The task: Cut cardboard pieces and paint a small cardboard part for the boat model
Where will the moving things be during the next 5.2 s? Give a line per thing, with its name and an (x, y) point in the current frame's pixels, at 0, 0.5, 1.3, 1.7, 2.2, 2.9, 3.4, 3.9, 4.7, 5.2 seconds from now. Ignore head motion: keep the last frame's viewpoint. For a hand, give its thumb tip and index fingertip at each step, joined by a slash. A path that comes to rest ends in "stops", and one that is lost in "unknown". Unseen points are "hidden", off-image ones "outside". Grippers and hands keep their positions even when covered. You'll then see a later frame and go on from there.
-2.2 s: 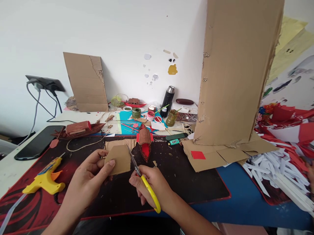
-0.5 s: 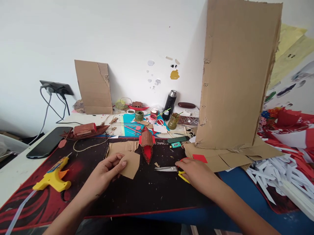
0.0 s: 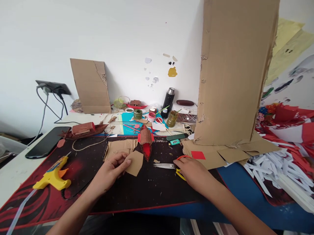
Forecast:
scissors with yellow and red handles: (176, 168) (179, 168) (183, 161) stops
small cardboard piece with trimmed corners: (134, 163) (134, 162) (138, 166) (141, 175) (141, 167) (141, 169) (143, 167) (145, 176) (142, 167) (139, 170)
left hand: (134, 159)/(132, 162) (133, 158)/(130, 159) (137, 160)/(136, 163) (143, 167)/(143, 171) (142, 164)/(143, 161) (142, 160)/(139, 167) (142, 164)/(139, 168) (137, 176)/(140, 173) (140, 166)/(131, 178) (138, 164)/(129, 178)
right hand: (186, 170)/(175, 165) (186, 173)/(179, 170) (159, 165)/(158, 165) (145, 167)/(152, 168) (148, 161)/(149, 168) (145, 168)/(146, 175) (147, 168)/(149, 175) (155, 164)/(150, 174) (151, 167)/(150, 176) (145, 172)/(149, 181)

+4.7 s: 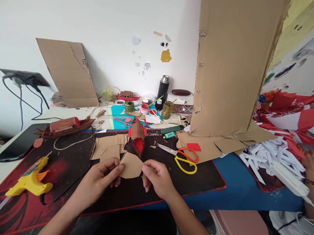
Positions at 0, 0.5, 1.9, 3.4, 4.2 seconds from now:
small cardboard piece with trimmed corners: (131, 166) (128, 169) (130, 176) (130, 188) (125, 182)
small square cardboard piece: (110, 153) (110, 153) (110, 156) (114, 165) (122, 167)
left hand: (127, 165)/(119, 178) (125, 164)/(118, 178) (110, 156)/(107, 148) (110, 158)/(113, 154) (123, 178)/(130, 165)
right hand: (142, 165)/(142, 173) (134, 170)/(141, 179) (135, 172)/(138, 180) (132, 181)/(139, 182) (126, 168)/(133, 171)

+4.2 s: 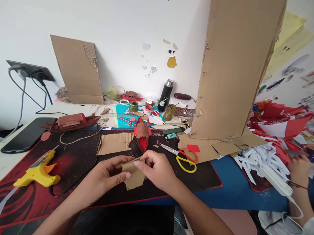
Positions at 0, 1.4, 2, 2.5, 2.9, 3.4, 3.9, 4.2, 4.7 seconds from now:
small cardboard piece with trimmed corners: (133, 176) (131, 168) (131, 168) (131, 171) (132, 172) (131, 164) (137, 165) (150, 153) (141, 153)
small square cardboard piece: (130, 163) (129, 162) (130, 163) (131, 166) (133, 167) (133, 156) (125, 162) (120, 146) (130, 152)
left hand: (133, 171)/(136, 161) (131, 161)/(130, 153) (129, 168)/(131, 152) (130, 159)/(133, 152) (134, 158)/(132, 165) (129, 159)/(126, 159) (128, 156)/(118, 164) (121, 149)/(111, 144) (133, 158)/(139, 152)
right hand: (134, 163)/(140, 167) (135, 164)/(138, 170) (138, 159)/(140, 168) (136, 164)/(139, 171) (137, 164)/(140, 172) (142, 160)/(142, 167) (139, 163)/(143, 174) (155, 156)/(156, 171) (145, 154)/(144, 172)

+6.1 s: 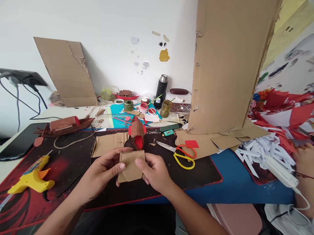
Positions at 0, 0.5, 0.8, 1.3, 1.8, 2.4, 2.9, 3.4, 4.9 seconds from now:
scissors with yellow and red handles: (177, 152) (177, 152) (177, 152) (177, 152) (177, 152) (176, 152) (165, 157) (152, 152) (115, 153)
small cardboard piece with trimmed corners: (132, 166) (133, 167) (130, 171) (126, 166) (123, 151) (125, 147) (146, 149) (132, 131) (92, 134)
small square cardboard piece: (129, 163) (131, 164) (129, 168) (126, 163) (124, 150) (126, 145) (147, 147) (134, 129) (94, 131)
left hand: (129, 161)/(132, 150) (130, 160)/(134, 152) (131, 164)/(133, 160) (130, 158)/(127, 163) (124, 145)/(122, 148) (123, 140)/(124, 140) (144, 142)/(143, 143) (133, 124)/(131, 125) (86, 127)/(88, 127)
right hand: (136, 158)/(131, 165) (133, 162)/(129, 162) (130, 165)/(130, 169) (135, 162)/(140, 170) (163, 154)/(162, 153) (185, 158)/(177, 150) (164, 164)/(163, 153) (143, 156)/(135, 153) (99, 153)/(109, 159)

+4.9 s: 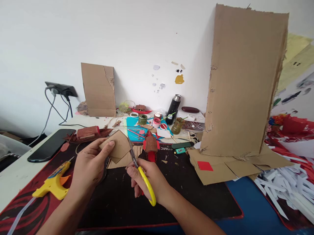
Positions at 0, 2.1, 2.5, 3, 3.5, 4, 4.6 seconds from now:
scissors with yellow and red handles: (138, 168) (120, 179) (122, 179) (122, 180) (132, 172) (143, 173) (142, 181)
small cardboard piece with trimmed corners: (118, 146) (104, 162) (106, 162) (107, 161) (115, 159) (124, 169) (111, 161)
small square cardboard piece: (119, 144) (106, 160) (107, 160) (108, 159) (115, 158) (123, 165) (110, 159)
left hand: (116, 140)/(113, 139) (100, 156)/(99, 154) (103, 155)/(102, 153) (107, 154)/(105, 154) (113, 153)/(112, 153) (123, 163)/(121, 166) (119, 153)/(118, 158)
right hand: (125, 166)/(127, 173) (101, 187)/(112, 189) (109, 179)/(116, 188) (106, 180)/(116, 188) (118, 171)/(122, 174) (126, 173)/(135, 178) (129, 185)/(130, 189)

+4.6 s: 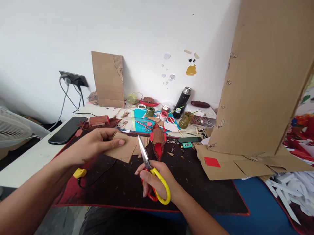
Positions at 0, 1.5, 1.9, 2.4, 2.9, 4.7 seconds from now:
scissors with yellow and red handles: (150, 169) (147, 175) (146, 176) (145, 175) (145, 176) (137, 181)
small cardboard piece with trimmed corners: (121, 148) (135, 146) (135, 147) (135, 147) (136, 147) (129, 144)
small square cardboard piece: (120, 146) (132, 147) (132, 148) (133, 148) (133, 149) (129, 146)
left hand: (128, 141)/(126, 146) (141, 146)/(140, 145) (142, 148)/(140, 147) (142, 149)/(142, 147) (141, 149)/(142, 148) (137, 144)/(133, 143)
right hand: (137, 171)/(137, 175) (130, 184)/(135, 182) (130, 184)/(135, 183) (129, 181)/(140, 185) (133, 180)/(147, 184) (126, 189)/(138, 192)

